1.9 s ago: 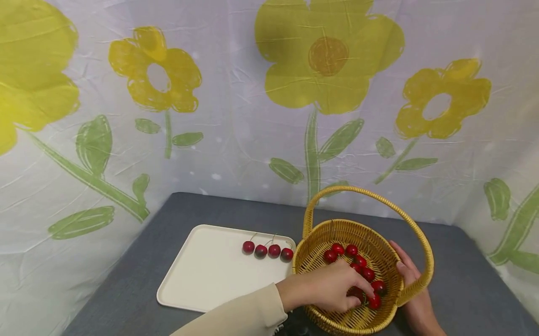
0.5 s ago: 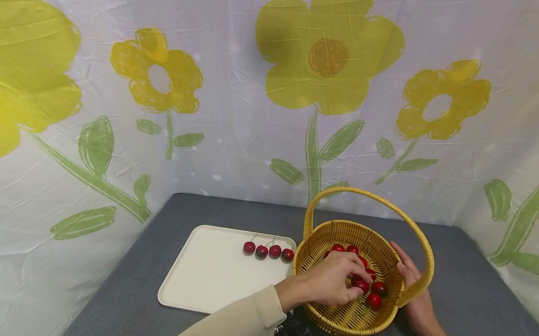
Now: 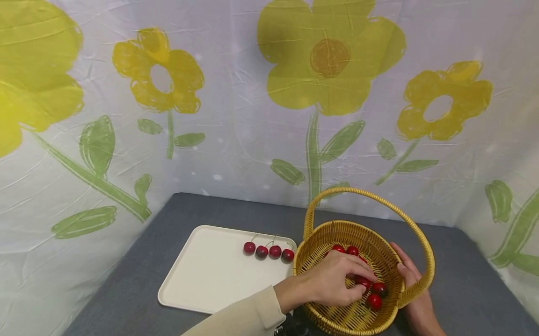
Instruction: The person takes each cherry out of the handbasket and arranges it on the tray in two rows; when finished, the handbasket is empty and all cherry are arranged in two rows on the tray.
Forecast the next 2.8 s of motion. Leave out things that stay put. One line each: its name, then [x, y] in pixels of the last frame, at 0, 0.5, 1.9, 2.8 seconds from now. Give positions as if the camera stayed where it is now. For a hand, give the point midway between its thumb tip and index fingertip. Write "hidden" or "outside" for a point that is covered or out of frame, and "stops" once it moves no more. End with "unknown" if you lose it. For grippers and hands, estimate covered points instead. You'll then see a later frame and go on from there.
red cherry: [363, 283] [340, 283] [232, 246] [237, 246]
left hand: [362, 281] [339, 284] [227, 244] [235, 244]

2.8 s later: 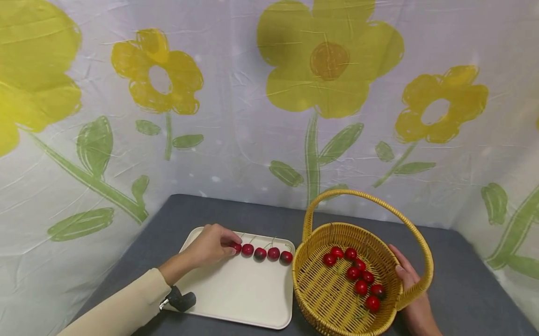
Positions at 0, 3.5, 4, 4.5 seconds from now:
red cherry: [373, 303] [370, 299] [372, 291] [379, 297]
left hand: [234, 246] [372, 300] [374, 290] [378, 297]
right hand: [384, 250] [385, 264] [382, 251] [381, 254]

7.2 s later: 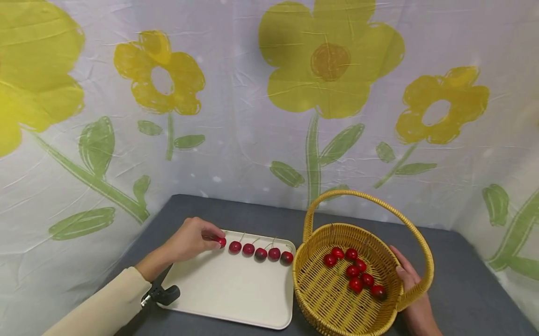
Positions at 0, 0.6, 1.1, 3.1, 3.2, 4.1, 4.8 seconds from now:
red cherry: [355, 285] [355, 285] [355, 285] [349, 297] [349, 298] [359, 291] [365, 291]
left hand: [218, 241] [220, 249] [219, 240] [347, 301] [347, 302] [357, 293] [360, 291]

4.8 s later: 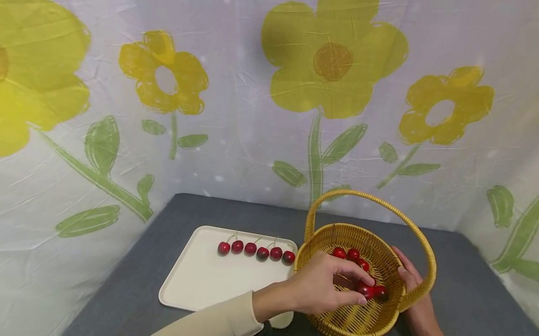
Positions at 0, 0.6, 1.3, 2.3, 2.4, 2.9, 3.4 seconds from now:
red cherry: [366, 291] [283, 301] [221, 283] [202, 236] [204, 235] [209, 241] [212, 245]
left hand: [361, 291] [282, 300] [222, 283] [201, 238] [202, 237] [208, 242] [211, 245]

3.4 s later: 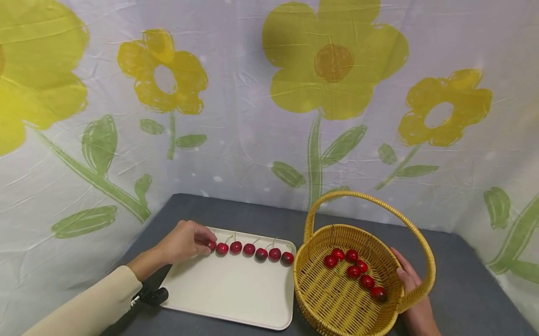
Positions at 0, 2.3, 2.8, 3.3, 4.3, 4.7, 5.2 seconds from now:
dark red cherry: [379, 294] [377, 300] [370, 313] [374, 306] [364, 303] [303, 306] [265, 304]
left hand: [209, 246] [374, 302] [368, 318] [373, 309] [363, 303] [302, 306] [266, 305]

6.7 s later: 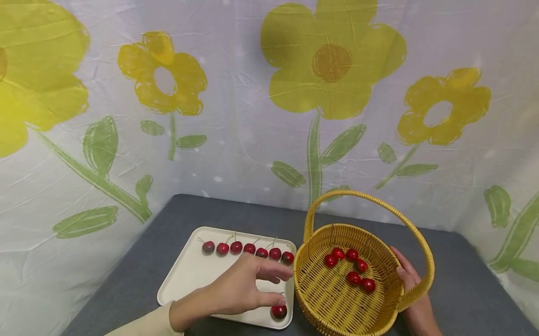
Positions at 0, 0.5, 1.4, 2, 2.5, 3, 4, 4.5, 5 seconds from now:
red cherry: [331, 260] [331, 260] [327, 272] [335, 283] [316, 275] [263, 270] [258, 310] [265, 310] [265, 306]
left hand: [285, 286] [324, 272] [314, 272] [332, 286] [318, 279] [267, 273] [258, 310] [265, 310] [264, 302]

